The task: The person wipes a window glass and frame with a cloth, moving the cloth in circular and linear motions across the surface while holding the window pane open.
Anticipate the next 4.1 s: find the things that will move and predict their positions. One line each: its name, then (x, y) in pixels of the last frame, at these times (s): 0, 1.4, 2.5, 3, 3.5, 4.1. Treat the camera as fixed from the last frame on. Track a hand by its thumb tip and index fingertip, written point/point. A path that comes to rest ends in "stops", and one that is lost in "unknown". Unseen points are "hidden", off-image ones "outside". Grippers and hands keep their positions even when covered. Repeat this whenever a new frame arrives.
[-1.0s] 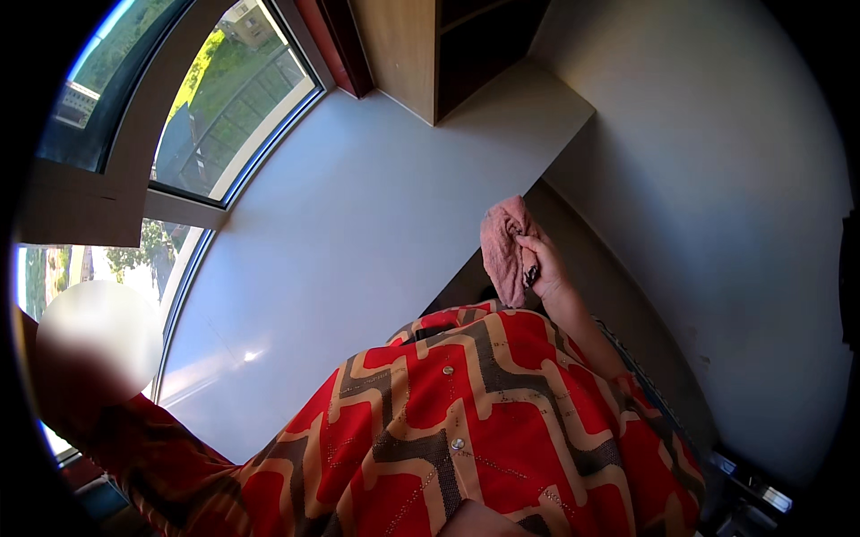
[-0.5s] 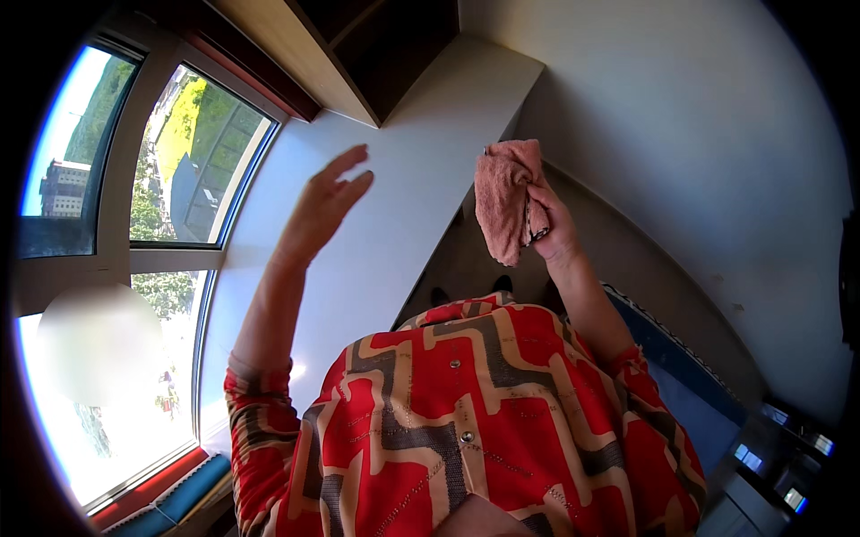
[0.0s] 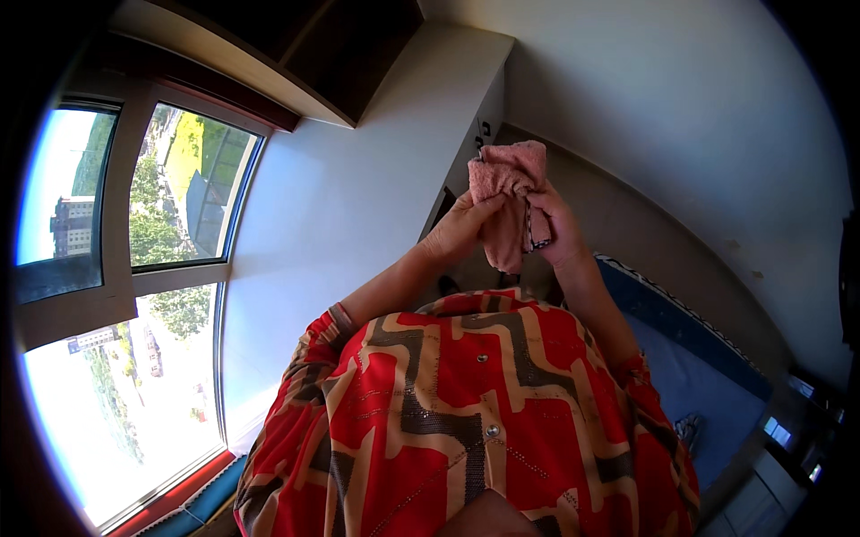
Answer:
pink cloth: (509, 196) (410, 146) hidden hidden hidden hidden
left hand: (501, 197)/(511, 186) (402, 137)/(408, 128) (525, 83)/(520, 79) (656, 97)/(653, 100) (760, 169)/(752, 170) (833, 297)/(831, 290)
right hand: (533, 198)/(519, 169) (598, 338)/(602, 332) (637, 305)/(641, 299) (566, 313)/(561, 315) (608, 314)/(605, 314) (797, 299)/(798, 292)

